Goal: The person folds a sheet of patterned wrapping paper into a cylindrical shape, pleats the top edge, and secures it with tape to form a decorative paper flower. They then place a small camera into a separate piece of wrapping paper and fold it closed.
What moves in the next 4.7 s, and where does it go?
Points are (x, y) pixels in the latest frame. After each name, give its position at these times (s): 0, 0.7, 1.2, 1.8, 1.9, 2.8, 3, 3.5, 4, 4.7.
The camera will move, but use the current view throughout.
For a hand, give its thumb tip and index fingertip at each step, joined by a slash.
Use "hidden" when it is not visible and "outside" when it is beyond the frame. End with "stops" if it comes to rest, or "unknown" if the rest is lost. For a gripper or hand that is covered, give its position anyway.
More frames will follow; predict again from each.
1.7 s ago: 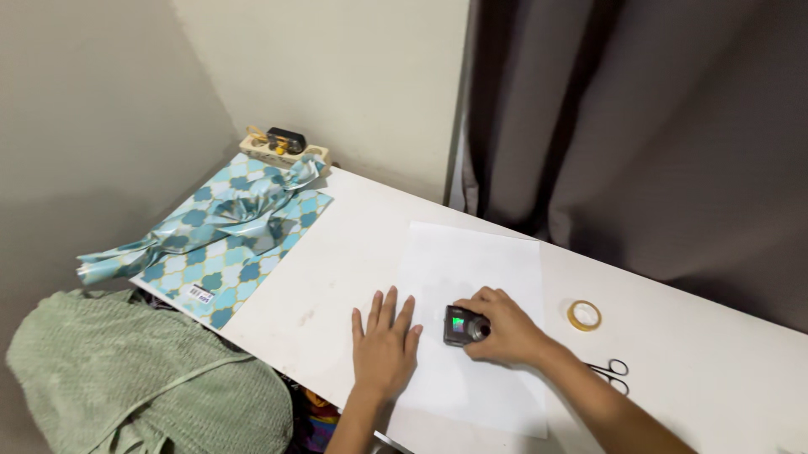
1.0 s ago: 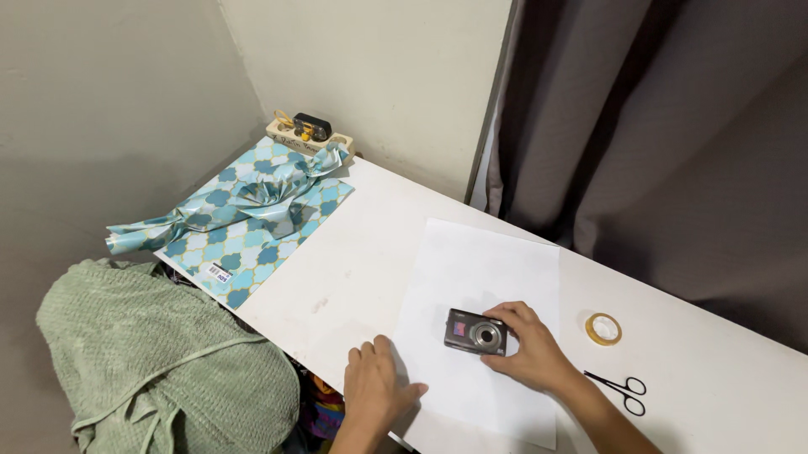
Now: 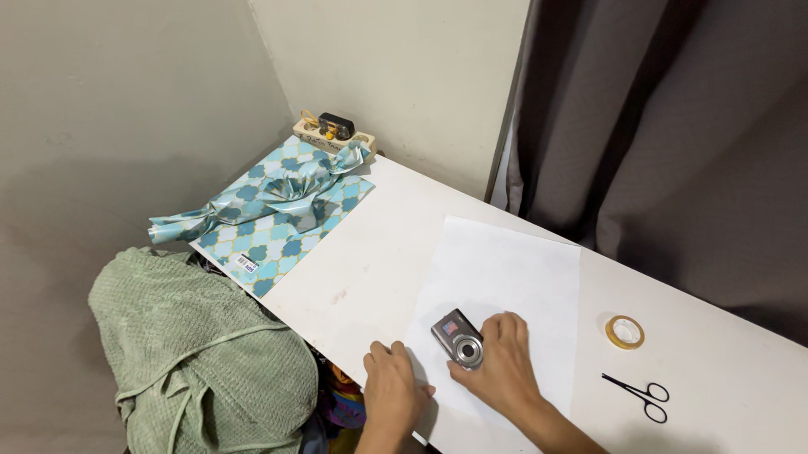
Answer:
small gray digital camera: (460, 340) (463, 344) (477, 356) (484, 356) (483, 356) (490, 345) (491, 343) (493, 338) hidden hidden
teal patterned wrapping paper sheet with white back: (499, 325) (499, 327) (503, 327) (499, 318) (497, 318) (502, 308) stops
left hand: (431, 393)/(402, 358) (416, 366)/(406, 366) (426, 410)/(437, 375) (451, 382)/(453, 376) (451, 379)/(450, 372) (457, 354)/(458, 341) (461, 350)/(456, 338) (461, 341)/(466, 333) (462, 333)/(459, 330) (460, 336)/(477, 330)
right hand: (455, 370)/(483, 329) (467, 375)/(480, 330) (485, 390)/(487, 342) (482, 388)/(487, 341) (490, 406)/(495, 369) (514, 381)/(530, 372) (516, 380)/(533, 372) (516, 363)/(532, 366) (520, 355)/(537, 359) (517, 356)/(503, 336)

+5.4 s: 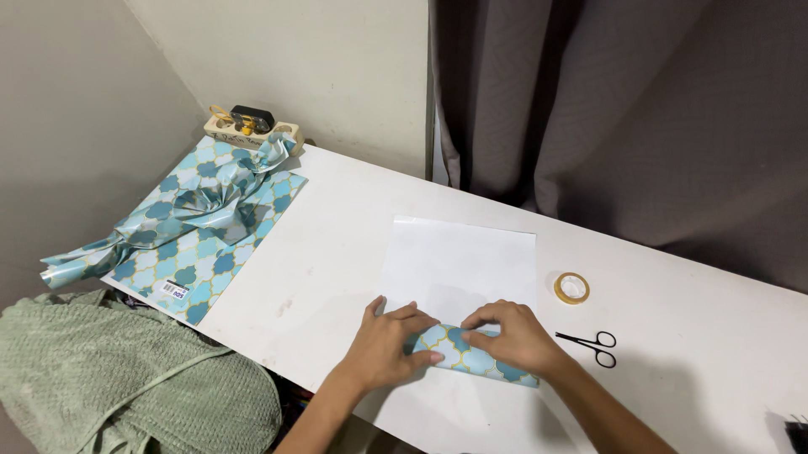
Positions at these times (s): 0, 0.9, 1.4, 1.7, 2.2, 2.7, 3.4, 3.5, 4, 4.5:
yellow tape roll: (572, 288) (572, 288) (564, 284) (560, 278) (482, 316) (456, 324) (456, 330) (455, 328) (447, 329) (444, 321)
left hand: (438, 363)/(433, 328) (445, 359)/(450, 321) (443, 358)/(452, 325) (438, 360)/(459, 323) (463, 335)/(453, 300) (441, 311)/(462, 318) (448, 314)/(465, 332) (444, 312)/(463, 330) (432, 307)/(456, 325) (425, 300)/(455, 310)
right hand: (467, 341)/(466, 330) (502, 337)/(502, 313) (585, 299)/(577, 281) (563, 290)/(561, 277) (495, 326)/(488, 329) (466, 342)/(458, 327) (470, 337)/(464, 330) (468, 334)/(462, 329) (460, 332)/(450, 320) (457, 326)/(449, 318)

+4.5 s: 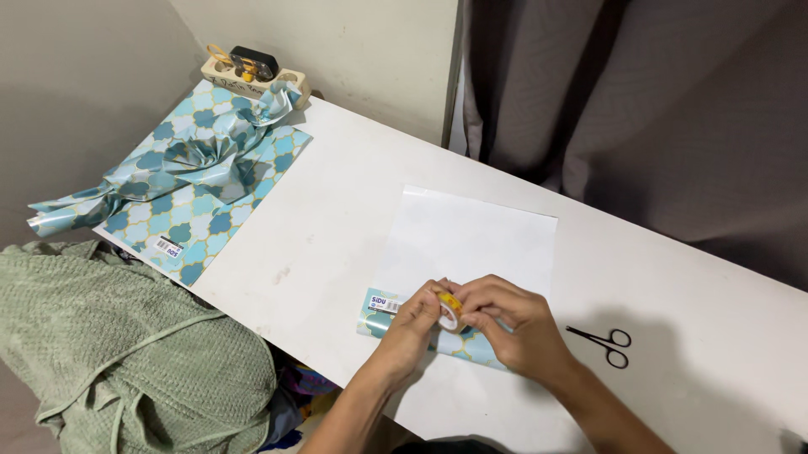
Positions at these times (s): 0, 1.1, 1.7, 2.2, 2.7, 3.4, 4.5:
teal patterned wrapping paper sheet with white back: (466, 275) (457, 349) stops
yellow tape roll: (449, 311) (461, 358) (465, 368) (466, 369) (449, 336) (458, 334) (325, 311)
left hand: (431, 286)/(462, 298) (458, 346)/(471, 344) (465, 358)/(475, 352) (464, 359)/(474, 355) (453, 340)/(453, 327) (473, 352)/(461, 334) (358, 331)/(327, 303)
right hand: (464, 319)/(457, 310) (492, 358)/(482, 349) (499, 368)/(488, 356) (502, 361)/(486, 352) (501, 334)/(486, 310) (494, 320)/(491, 317) (481, 331)/(481, 336)

